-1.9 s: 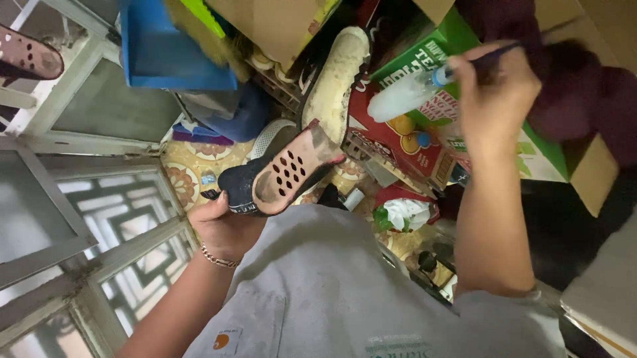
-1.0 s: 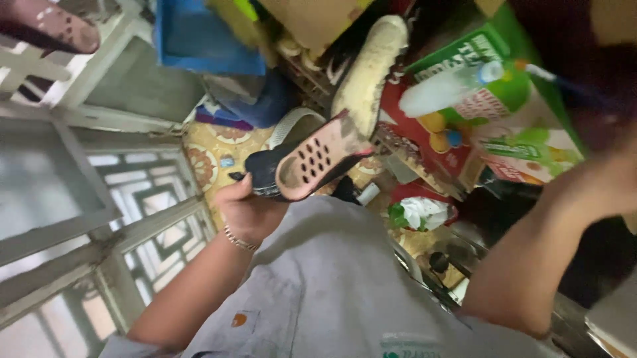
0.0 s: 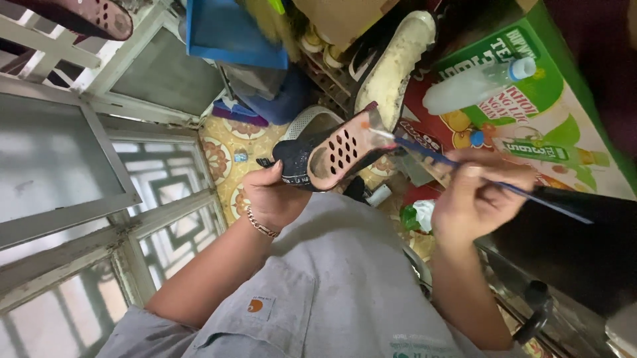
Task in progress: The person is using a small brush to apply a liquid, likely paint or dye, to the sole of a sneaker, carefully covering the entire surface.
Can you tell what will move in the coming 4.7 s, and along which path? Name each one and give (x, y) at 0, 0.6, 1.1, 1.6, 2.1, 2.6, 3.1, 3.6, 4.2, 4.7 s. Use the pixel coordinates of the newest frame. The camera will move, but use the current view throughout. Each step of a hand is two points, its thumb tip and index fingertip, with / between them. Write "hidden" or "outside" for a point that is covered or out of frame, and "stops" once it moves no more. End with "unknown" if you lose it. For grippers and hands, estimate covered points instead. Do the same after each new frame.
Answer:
black sneaker with pink underside and peeled-back sole: (351, 141) (353, 138) (352, 141) (352, 144) (353, 153) (349, 159) (347, 154) (347, 140) (362, 119) (340, 52)
small blue-handled paintbrush: (473, 173) (461, 176) (470, 192) (487, 182) (467, 209) (464, 226) (462, 194) (555, 200) outside outside
left hand: (282, 159)/(308, 145) (284, 162)/(308, 144) (284, 163)/(309, 146) (283, 169)/(307, 156) (290, 178)/(314, 148) (290, 187)/(305, 144) (282, 184)/(307, 153) (280, 166)/(310, 146) (364, 177)/(362, 140) (344, 86)/(307, 103)
right hand: (476, 163)/(487, 174) (461, 173)/(476, 178) (459, 180)/(476, 185) (475, 167)/(489, 175) (454, 188)/(467, 195) (445, 197)/(459, 196) (449, 173)/(460, 184) (553, 182)/(552, 195) (616, 53)/outside (619, 35)/outside

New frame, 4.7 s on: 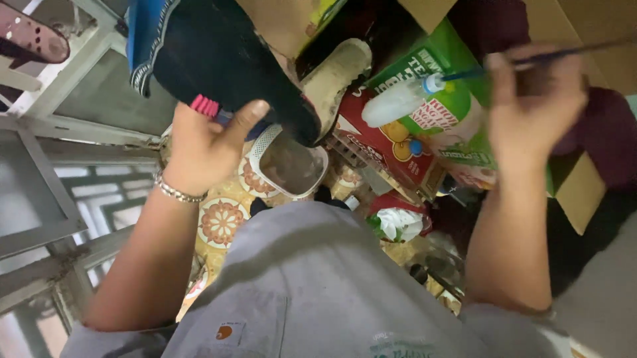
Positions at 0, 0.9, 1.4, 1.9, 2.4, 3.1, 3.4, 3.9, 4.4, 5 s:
black sneaker with pink underside and peeled-back sole: (254, 75) (246, 64) (250, 65) (253, 66) (255, 67) (259, 67) stops
small blue-handled paintbrush: (523, 62) (460, 114) (408, 91) (410, 99) (405, 106) (406, 98) (406, 106) (412, 109) (414, 122) (417, 126)
left hand: (262, 105)/(227, 122) (240, 68)/(233, 76) (249, 69)/(233, 88) (247, 67)/(223, 86) (240, 61)/(242, 55) (241, 59)/(241, 46) (243, 62)/(241, 50) (240, 64)/(238, 50) (243, 64)/(243, 54) (245, 66)/(244, 51)
right hand: (495, 56)/(516, 56) (495, 120)/(498, 126) (414, 82)/(427, 90) (418, 85)/(429, 95) (408, 99)/(421, 108) (413, 91)/(422, 99) (409, 95)/(420, 105) (419, 99)/(427, 109) (411, 110)/(421, 119) (414, 113)/(428, 126)

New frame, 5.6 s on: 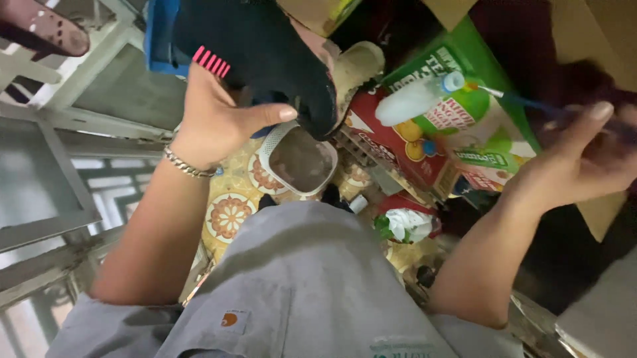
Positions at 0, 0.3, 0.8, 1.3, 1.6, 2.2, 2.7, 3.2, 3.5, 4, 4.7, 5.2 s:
black sneaker with pink underside and peeled-back sole: (279, 62) (288, 56) (277, 61) (274, 61) (272, 66) (281, 80) (284, 74) (284, 77) (282, 77) (284, 78) (279, 75) (262, 110)
small blue-handled paintbrush: (567, 114) (559, 84) (490, 66) (557, 86) (547, 102) (402, 137) (384, 137) (379, 134) (395, 133) (395, 130) (380, 127) (491, 147)
left hand: (297, 101)/(279, 58) (292, 85)/(237, 115) (283, 75)/(279, 72) (275, 74)/(226, 105) (277, 70)/(223, 103) (259, 58)/(251, 74) (259, 50)/(257, 62) (260, 55)/(241, 80) (261, 54)/(244, 79) (263, 56)/(263, 66) (253, 59)/(247, 60) (224, 137)/(240, 110)
right hand: (604, 108)/(601, 118) (558, 69)/(576, 74) (457, 68)/(471, 73) (590, 70)/(609, 68) (592, 105)/(577, 125) (403, 134)/(409, 133) (389, 134)/(391, 139) (383, 130)/(391, 135) (402, 132)/(412, 137) (406, 128)/(413, 134) (391, 123)/(396, 132) (502, 148)/(511, 151)

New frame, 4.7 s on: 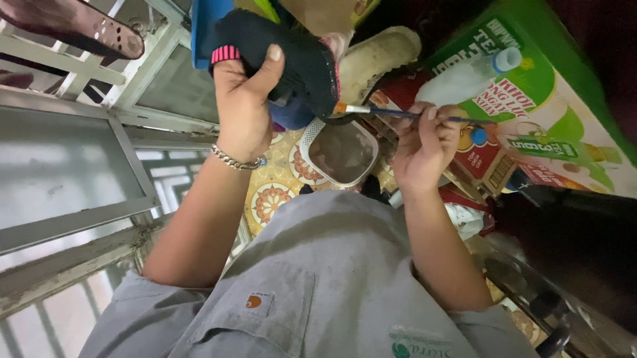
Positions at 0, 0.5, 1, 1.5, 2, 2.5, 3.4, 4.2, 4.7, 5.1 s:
black sneaker with pink underside and peeled-back sole: (304, 65) (290, 102) (292, 114) (392, 7) (292, 165) (301, 173) (293, 165) (262, 178) (258, 202) (389, 211)
small blue-handled paintbrush: (418, 115) (554, 136) (615, 56) (592, 26) (606, 65) (415, 156) (431, 164) hidden hidden hidden
left hand: (277, 50)/(272, 51) (252, 130)/(268, 102) (294, 156)/(294, 128) (448, 74)/(458, 26) (320, 197)/(319, 158) (321, 225)/(308, 176) (308, 209)/(282, 156) (188, 179)/(220, 178) (190, 190)/(224, 204) (207, 194)/(259, 192)
right hand: (430, 110)/(436, 120) (569, 137)/(581, 141) (615, 37)/outside (532, 38)/(551, 49) outside (402, 140)/(413, 152) (435, 153)/(439, 147) (357, 112)/(335, 83) (396, 170)/(382, 113) (590, 223)/(600, 163)

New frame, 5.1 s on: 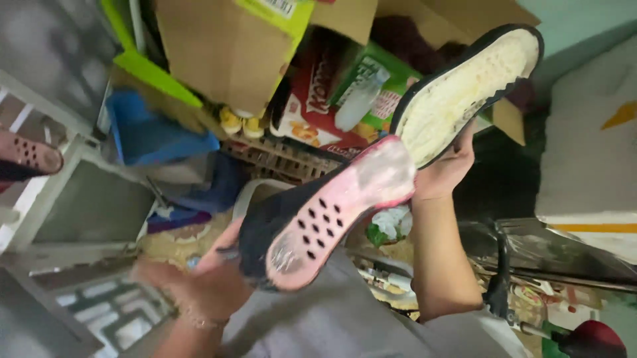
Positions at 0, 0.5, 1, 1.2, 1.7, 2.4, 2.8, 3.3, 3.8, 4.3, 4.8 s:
black sneaker with pink underside and peeled-back sole: (363, 189) (424, 130) (413, 142) (411, 142) (412, 141) (418, 143) (425, 146) (426, 150) (427, 151) (430, 151) (428, 137)
small blue-handled paintbrush: hidden hidden (488, 65) (456, 45) (410, 49) (519, 88) (536, 150) (538, 184) (541, 159) (535, 139) (525, 125)
left hand: (197, 260)/(249, 234) (381, 149)/(381, 157) (379, 171)/(352, 182) (378, 171)/(351, 182) (379, 170)/(356, 183) (386, 174)/(358, 183) (390, 178)/(362, 186) (397, 183)/(372, 193) (398, 185)/(375, 194) (400, 188)/(386, 193) (400, 178)/(393, 186)
right hand: (467, 125)/(451, 99) (504, 107)/(490, 92) (520, 47)/(500, 71) (468, 31)/(478, 24) (392, 59)/(397, 53) (562, 86)/(551, 87) (559, 144)/(570, 133) (573, 159)/(576, 157) (568, 146)/(566, 151) (557, 120)/(560, 123) (544, 106)/(543, 106)

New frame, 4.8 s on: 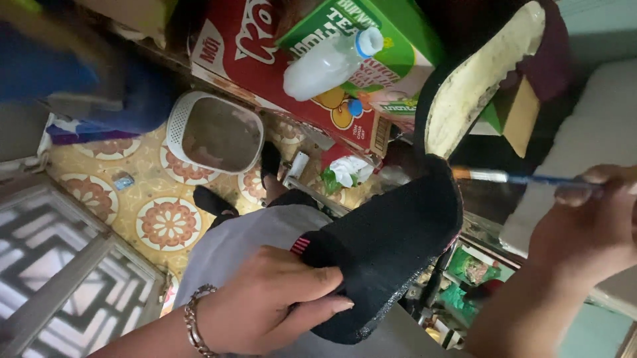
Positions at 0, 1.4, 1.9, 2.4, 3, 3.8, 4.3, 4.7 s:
black sneaker with pink underside and peeled-back sole: (413, 219) (408, 234) (415, 231) (414, 229) (377, 200) (369, 187) (371, 188) (375, 182)
small blue-handled paintbrush: (557, 181) (550, 26) (543, 179) (557, 187) (528, 199) (510, 271) (522, 271) (580, 236)
left hand: (344, 304)/(333, 299) (344, 299)/(299, 308) (349, 301)/(310, 304) (347, 298)/(324, 299) (288, 249)/(290, 253) (293, 234)/(302, 208) (291, 236)/(299, 209) (295, 229)/(307, 204)
right hand: (601, 166)/(602, 166) (591, 6)/(612, 20) (578, 170)/(579, 183) (585, 179)/(592, 182) (545, 199)/(542, 208) (517, 270)/(533, 281) (522, 267)/(539, 285) (588, 235)/(601, 246)

